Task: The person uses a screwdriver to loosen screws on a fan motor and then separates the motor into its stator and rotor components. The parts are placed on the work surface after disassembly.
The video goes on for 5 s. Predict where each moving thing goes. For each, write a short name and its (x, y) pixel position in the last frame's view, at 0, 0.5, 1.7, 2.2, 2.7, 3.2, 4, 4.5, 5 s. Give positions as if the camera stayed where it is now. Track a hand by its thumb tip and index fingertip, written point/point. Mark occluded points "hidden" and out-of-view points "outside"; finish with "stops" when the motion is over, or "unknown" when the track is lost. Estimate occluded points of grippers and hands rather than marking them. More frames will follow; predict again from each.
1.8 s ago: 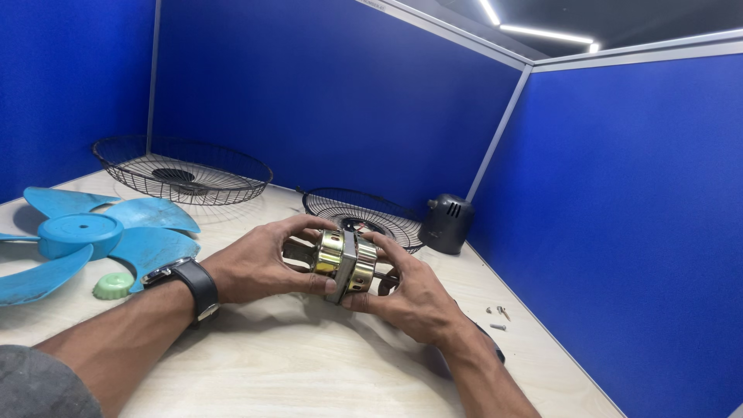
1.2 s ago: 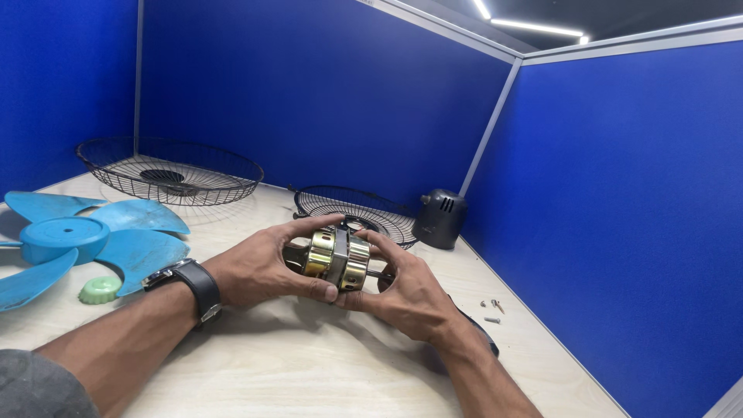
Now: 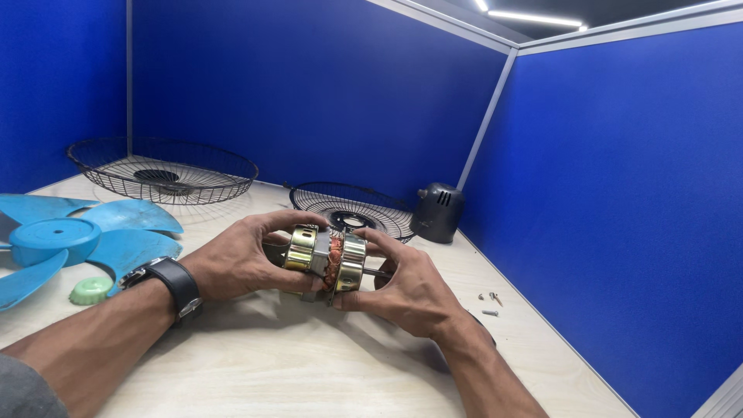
right hand: (339, 312)/(353, 233) (340, 312)/(359, 233) (350, 309)/(368, 235) (347, 310)/(365, 235) (348, 311)/(366, 235) (344, 310)/(364, 234) (333, 314)/(350, 237) (324, 315)/(347, 243) (316, 318)/(352, 225)

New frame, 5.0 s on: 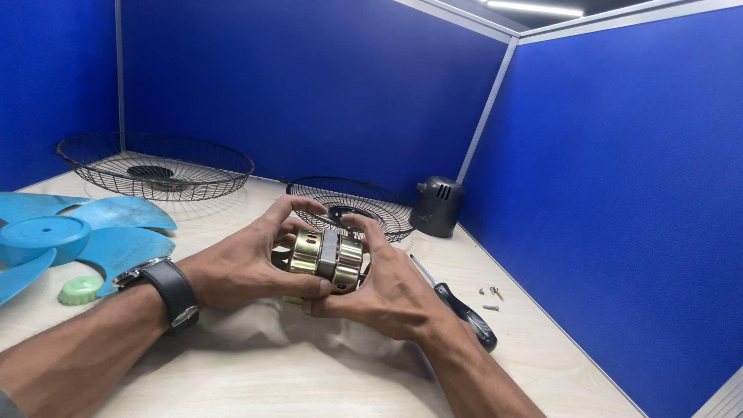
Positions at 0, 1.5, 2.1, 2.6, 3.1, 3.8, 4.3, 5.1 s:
brass motor end cap with bearing: (305, 253) (302, 263) (293, 265) (295, 268) (291, 269) (285, 259) (287, 256) (282, 246)
stator with copper windings: (329, 255) (331, 262) (328, 260) (333, 262) (332, 263) (334, 264) (348, 260) (362, 259)
brass motor housing with rotor and shaft: (348, 264) (352, 266) (353, 263) (357, 266) (355, 264) (358, 264) (374, 259) (387, 260)
left hand: (319, 290)/(325, 203) (315, 254)/(329, 231) (312, 233)/(324, 227) (315, 238)/(324, 225) (310, 236)/(323, 228) (294, 218)/(305, 218) (298, 211)/(310, 219) (293, 235)/(275, 216)
right hand: (310, 317)/(347, 220) (325, 309)/(341, 235) (320, 306)/(340, 226) (318, 303)/(338, 231) (317, 306)/(339, 230) (318, 306)/(343, 229) (337, 299)/(356, 227) (351, 295)/(370, 229)

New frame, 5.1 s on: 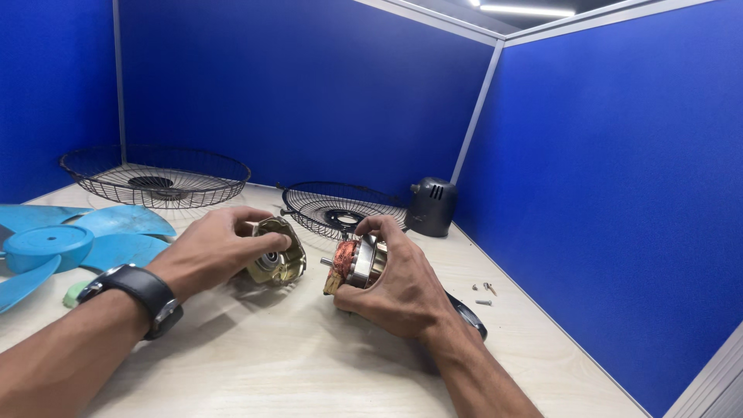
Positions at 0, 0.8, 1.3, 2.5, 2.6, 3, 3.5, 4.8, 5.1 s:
brass motor end cap with bearing: (276, 253) (265, 249) (249, 229) (275, 241) (277, 241) (273, 233) (279, 233) (247, 238) (244, 235)
stator with copper windings: (354, 262) (350, 264) (358, 253) (357, 251) (350, 257) (340, 269) stops
brass motor housing with rotor and shaft: (378, 262) (378, 265) (388, 257) (393, 261) (386, 264) (373, 273) stops
left hand: (287, 241)/(269, 224) (272, 242)/(252, 218) (257, 218)/(247, 213) (279, 242)/(282, 213) (279, 243)/(279, 209) (279, 228)/(267, 193) (286, 228)/(270, 195) (251, 217)/(236, 197) (245, 217)/(229, 203)
right hand: (344, 297)/(362, 233) (343, 299)/(360, 234) (347, 284)/(368, 223) (341, 287)/(364, 211) (337, 294)/(356, 222) (326, 307)/(346, 233) (326, 313)/(341, 235) stops

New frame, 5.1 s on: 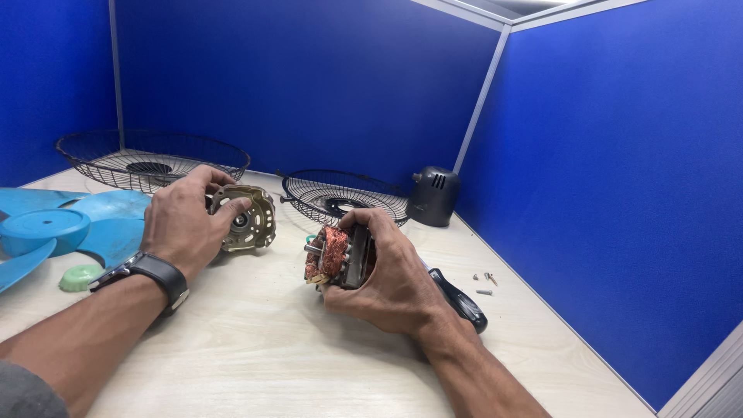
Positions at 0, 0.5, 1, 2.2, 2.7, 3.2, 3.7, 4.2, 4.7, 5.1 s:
stator with copper windings: (340, 255) (342, 254) (340, 252) (290, 238) (271, 240) (280, 240) (302, 243) (296, 238) (288, 233) (288, 237)
brass motor housing with rotor and shaft: (370, 260) (371, 260) (369, 257) (315, 244) (307, 237) (318, 237) (334, 236) (331, 231) (325, 229) (324, 230)
left hand: (244, 201)/(228, 187) (233, 210)/(231, 181) (246, 201)/(256, 172) (316, 216)/(313, 218) (293, 207)/(320, 226) (303, 205)/(322, 228) (325, 186)/(340, 225) (319, 184)/(343, 220) (291, 208)/(324, 223) (288, 207)/(327, 220)
right hand: (327, 293)/(343, 224) (326, 292)/(344, 222) (325, 293)/(343, 221) (334, 267)/(383, 167) (300, 292)/(333, 201) (296, 282)/(317, 214) (314, 274)/(353, 208) (315, 272)/(346, 204) (305, 275)/(337, 203) (303, 277)/(332, 203)

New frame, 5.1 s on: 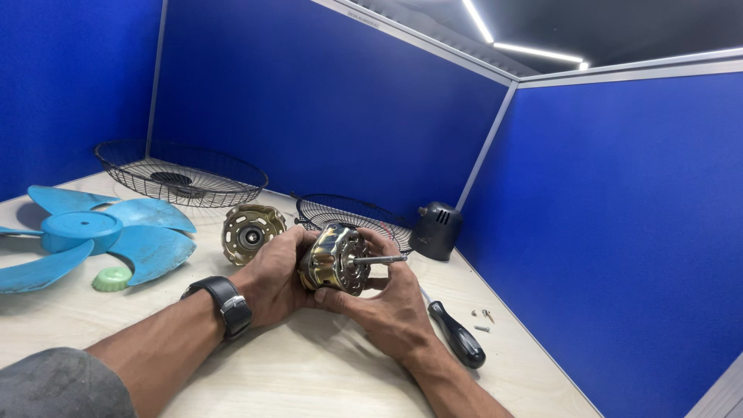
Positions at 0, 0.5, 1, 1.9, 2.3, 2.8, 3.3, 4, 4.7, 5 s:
stator with copper windings: (306, 262) (313, 259) (311, 245) (327, 255) (328, 255) (315, 248) (318, 250) (355, 258) (341, 252) (351, 242)
brass motor housing with rotor and shaft: (341, 260) (346, 259) (340, 254) (353, 268) (350, 271) (359, 275) (372, 273) (383, 272) (374, 260) (374, 257)
left hand: (310, 235)/(344, 250) (314, 232)/(343, 240) (304, 222)/(328, 219) (331, 232)/(339, 229) (332, 235)/(342, 230) (313, 220)/(318, 216) (321, 223)/(330, 216) (368, 279)/(374, 246) (359, 265)/(360, 236) (360, 254)/(358, 226)
right hand: (320, 304)/(352, 236) (331, 303)/(361, 236) (330, 304)/(380, 222) (327, 309)/(368, 244) (327, 312)/(365, 249) (335, 312)/(370, 255) (346, 307)/(379, 246) (347, 304)/(387, 258) (338, 300)/(385, 249) (339, 292)/(392, 245)

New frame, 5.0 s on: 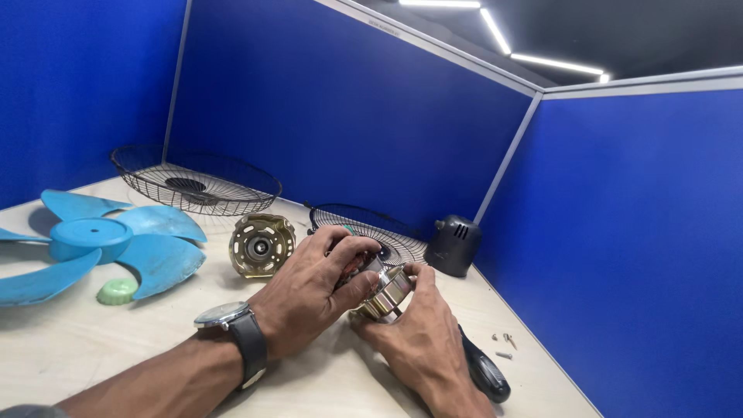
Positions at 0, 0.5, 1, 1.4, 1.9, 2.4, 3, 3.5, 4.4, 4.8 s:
stator with copper windings: (361, 267) (347, 260) (344, 267) (337, 277) (325, 272) (335, 280) (352, 295) (341, 305) (308, 308) (313, 309)
brass motor housing with rotor and shaft: (387, 295) (395, 300) (401, 309) (406, 312) (407, 316) (430, 308) stops
left hand: (371, 281)/(368, 249) (360, 272)/(356, 244) (354, 265)/(349, 239) (343, 263)/(343, 245) (327, 242)/(331, 240) (328, 242)/(337, 248) (350, 250)/(346, 261) (340, 321)/(329, 273) (306, 343)/(322, 249) (305, 318)/(296, 321)
right hand: (348, 321)/(404, 269) (364, 330)/(411, 278) (375, 337)/(420, 274) (370, 340)/(419, 275) (402, 341)/(429, 259) (359, 311)/(390, 258) (325, 340)/(360, 264) (311, 358)/(345, 273) (329, 311)/(332, 281) (322, 329)/(340, 285)

